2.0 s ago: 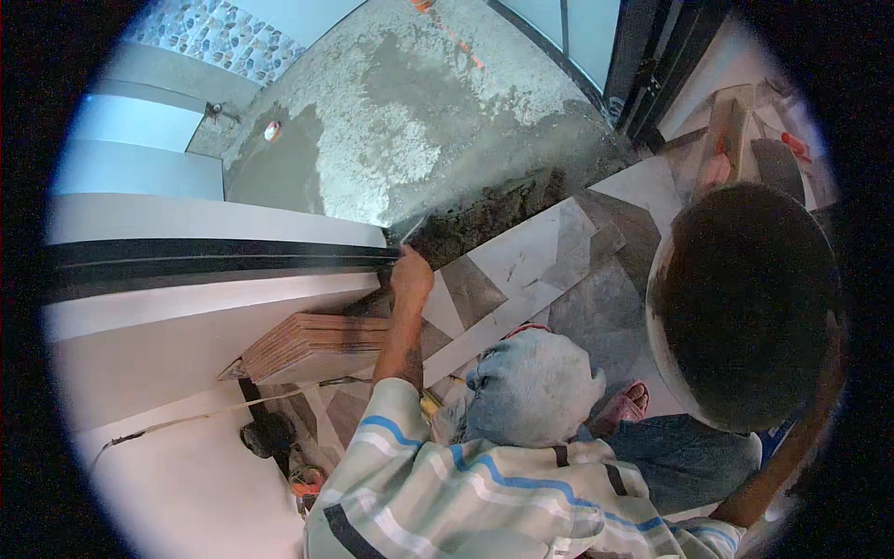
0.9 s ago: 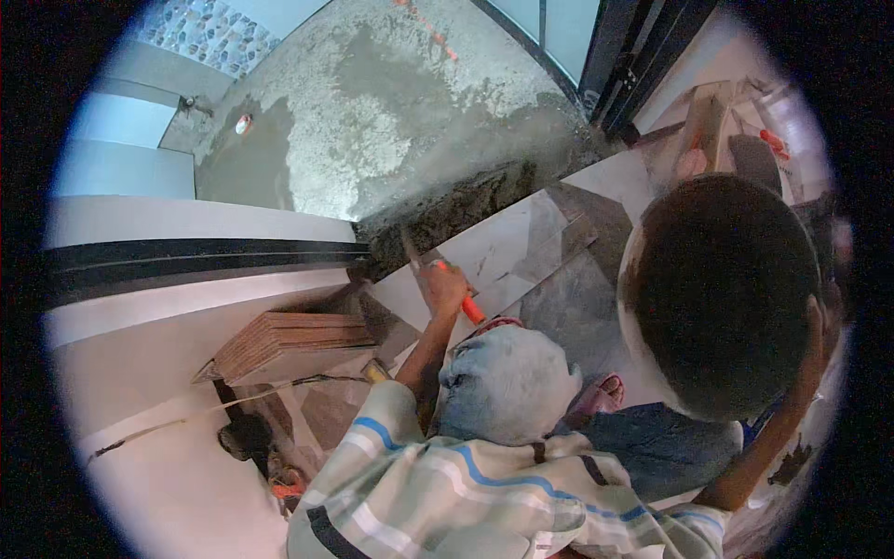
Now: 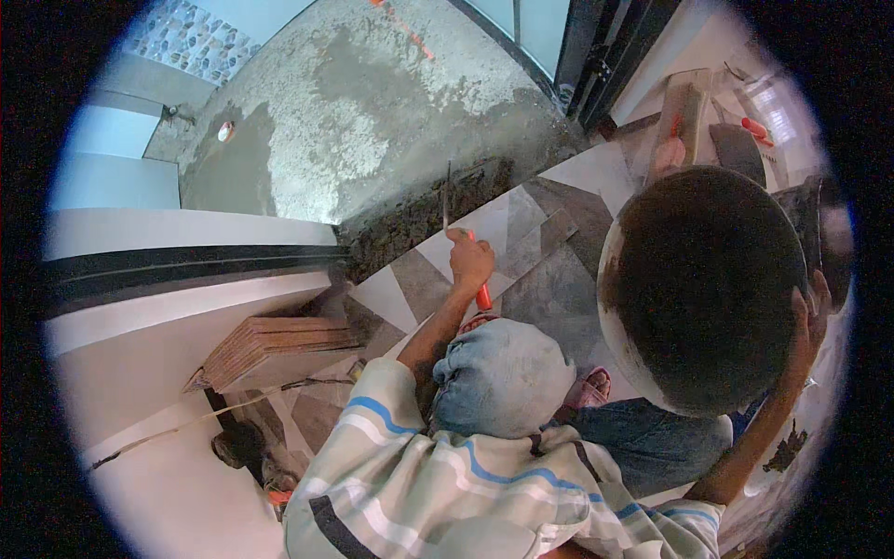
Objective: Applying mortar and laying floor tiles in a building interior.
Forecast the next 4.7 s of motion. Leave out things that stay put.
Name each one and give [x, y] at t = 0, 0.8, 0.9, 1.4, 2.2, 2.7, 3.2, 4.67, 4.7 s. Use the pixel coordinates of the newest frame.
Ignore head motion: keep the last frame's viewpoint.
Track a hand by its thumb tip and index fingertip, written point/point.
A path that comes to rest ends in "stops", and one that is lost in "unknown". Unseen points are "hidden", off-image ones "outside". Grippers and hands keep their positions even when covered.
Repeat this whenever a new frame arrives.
orange-handled pointed trowel: [462, 236] [437, 269] [416, 280] [413, 274] [481, 243] [385, 302] [406, 274] [397, 282] [392, 280]
left hand: [483, 241]/[455, 234] [451, 268]/[443, 270] [431, 282]/[426, 281] [430, 274]/[404, 270] [500, 249]/[481, 241] [400, 306]/[382, 300] [420, 278]/[407, 279] [409, 273]/[410, 277] [405, 274]/[406, 277]

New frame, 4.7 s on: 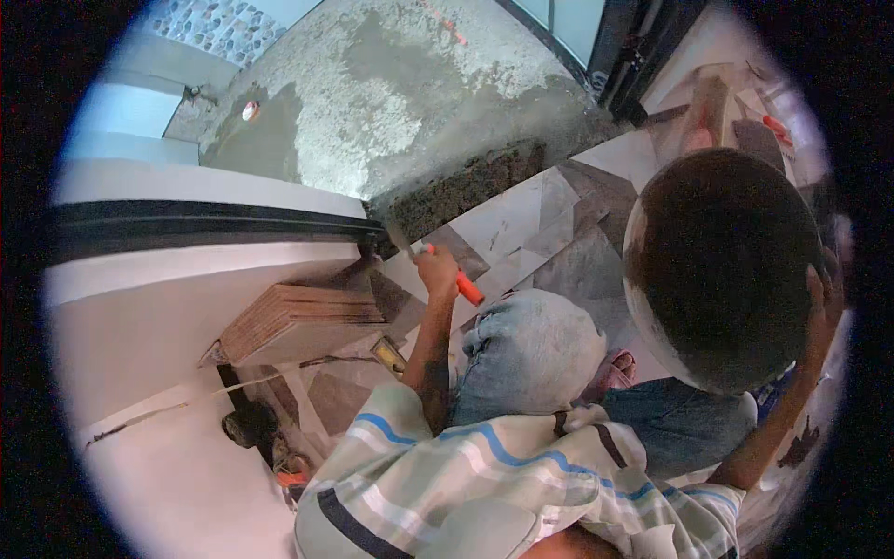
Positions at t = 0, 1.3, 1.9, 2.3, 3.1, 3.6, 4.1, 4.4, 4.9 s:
orange-handled pointed trowel: [425, 253] [668, 274] hidden hidden hidden hidden hidden [643, 223] [627, 257]
dark mortar bucket: [722, 271] [735, 305] [749, 305] [735, 301] [724, 303] [753, 293] [709, 294] [745, 313] [773, 315]
left hand: [439, 248]/[439, 251] [663, 290]/[653, 285] [713, 242]/[719, 234] [664, 249]/[661, 243] [642, 257]/[656, 250] [659, 241]/[664, 224] [659, 231]/[663, 219] [630, 234]/[644, 228] [620, 275]/[627, 275]
right hand: [813, 269]/[823, 249] [792, 279]/[794, 253] [772, 282]/[792, 233] [767, 279]/[776, 234] [765, 274]/[772, 229] [765, 267]/[776, 210] [744, 283]/[749, 238] [790, 304]/[792, 235] [794, 373]/[820, 313]

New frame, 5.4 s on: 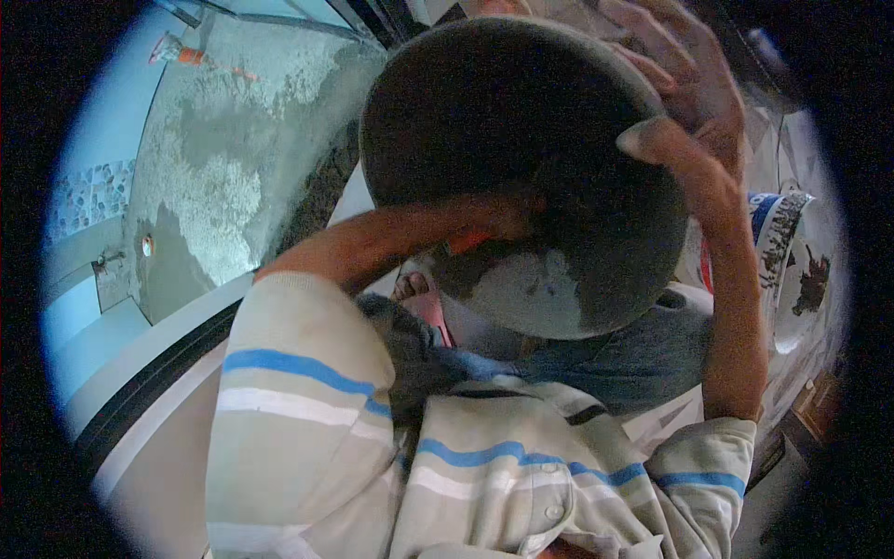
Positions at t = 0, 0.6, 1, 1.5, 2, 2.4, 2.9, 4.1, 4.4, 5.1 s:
orange-handled pointed trowel: [520, 214] [538, 218] [468, 208] [295, 182] [321, 135] [348, 135] [330, 141] [406, 155] [482, 92] [483, 107]
dark mortar bucket: [524, 176] [495, 156] [527, 128] [578, 112] [569, 111] [580, 115] [598, 123] [540, 132] [516, 164] [540, 182]
left hand: [532, 222]/[535, 212] [543, 233]/[547, 222] [470, 248]/[456, 246] [306, 207]/[303, 197] [323, 144]/[318, 144] [354, 145]/[347, 133] [346, 157]/[332, 150] [410, 167]/[400, 163] [487, 112]/[501, 96] [512, 217]/[500, 208]
right hand: [642, 125]/outside [641, 86]/outside [691, 79]/[701, 4] [740, 89]/[721, 41] [727, 65]/[697, 29] [730, 75]/[703, 37] [738, 100]/[724, 63] [659, 76]/[645, 18] [591, 79]/[582, 19] [650, 90]/[637, 25]

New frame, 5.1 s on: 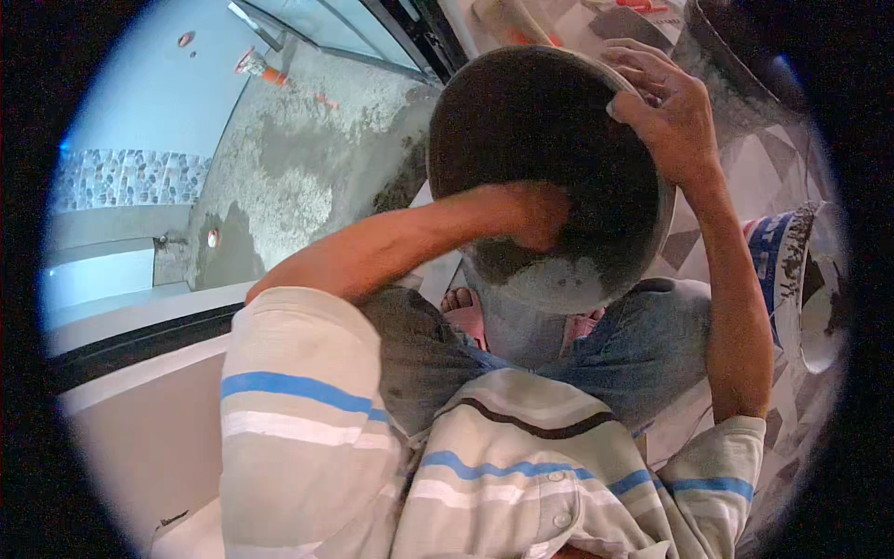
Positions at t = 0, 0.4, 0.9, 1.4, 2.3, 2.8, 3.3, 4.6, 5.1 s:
orange-handled pointed trowel: [525, 144] [526, 152] [538, 200] [544, 209] [556, 225] [430, 178] [355, 189] [404, 170] [450, 163]
dark mortar bucket: [550, 179] [541, 185] [548, 187] [561, 196] [523, 160] [525, 140] [603, 145] [620, 157] [640, 168]
left hand: [544, 233]/[536, 228] [540, 187]/[550, 184] [521, 236]/[518, 231] [529, 219]/[526, 214] [554, 253]/[555, 248] [435, 200]/[430, 201] [361, 197]/[356, 197] [413, 179]/[405, 171] [471, 162]/[468, 163]
right hand: [621, 98]/[608, 53] [601, 112]/[592, 64] [619, 114]/[603, 55] [620, 137]/[604, 80] [591, 83]/[590, 29] [594, 44]/[590, 16] [696, 76]/[686, 66] [714, 99]/[713, 78] [738, 120]/[741, 103]

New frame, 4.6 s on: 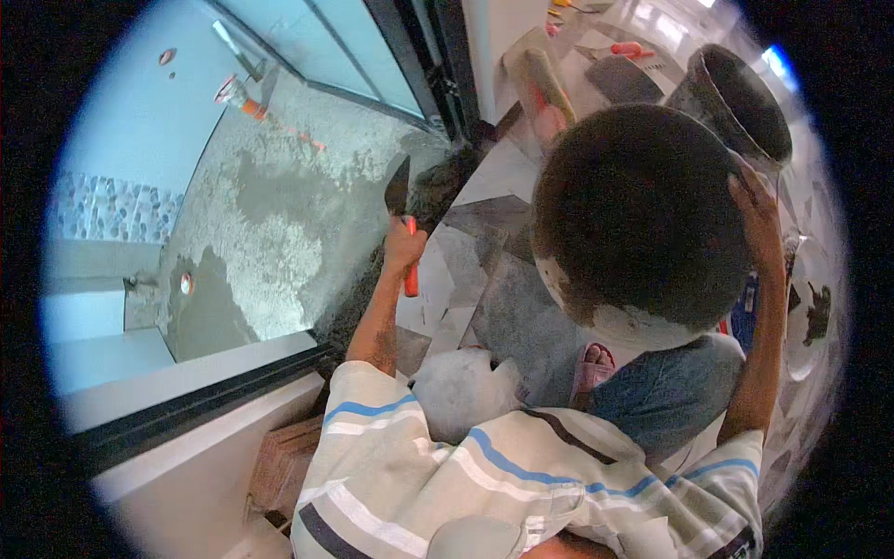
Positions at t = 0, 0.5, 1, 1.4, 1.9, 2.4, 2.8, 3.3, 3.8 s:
orange-handled pointed trowel: [405, 224] [449, 215] [427, 206] [408, 231] [440, 209] [466, 213] [470, 204] [448, 212] [441, 188]
left hand: [416, 234]/[405, 224] [471, 215]/[467, 215] [448, 220]/[429, 208] [420, 240]/[406, 231] [450, 209]/[439, 211] [490, 202]/[486, 204] [492, 212]/[490, 214] [463, 217]/[451, 212] [458, 203]/[446, 195]
right hand: [732, 178]/[729, 155] [746, 193]/[746, 173] [739, 180]/[738, 161] [742, 185]/[742, 167] [740, 187]/[738, 168] [742, 184]/[742, 167] [742, 181]/[742, 165] [743, 185]/[743, 168] [734, 181]/[733, 161]

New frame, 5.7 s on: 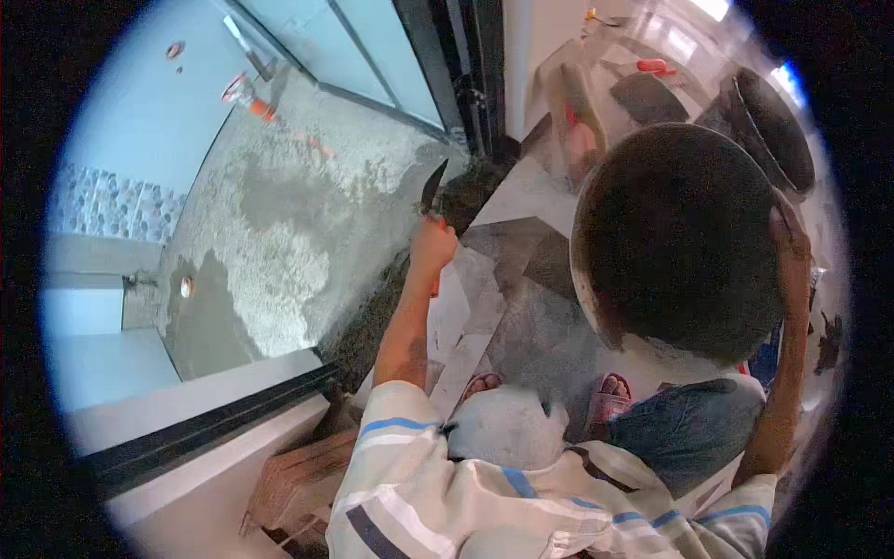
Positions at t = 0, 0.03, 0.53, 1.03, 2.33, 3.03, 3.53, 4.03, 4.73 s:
orange-handled pointed trowel: [433, 219] [429, 220] [407, 243] [451, 222] [533, 227] [474, 271] [407, 272] [419, 278] [403, 203]
dark mortar bucket: [677, 252] [681, 253] [674, 252] [666, 249] [699, 248] [687, 248] [668, 246] stops
left hand: [445, 227]/[437, 225] [443, 229]/[434, 227] [422, 251]/[419, 260] [462, 231]/[459, 236] [553, 220]/[559, 230] [489, 261]/[490, 264] [417, 276]/[402, 273] [428, 288]/[411, 282] [409, 222]/[402, 212]

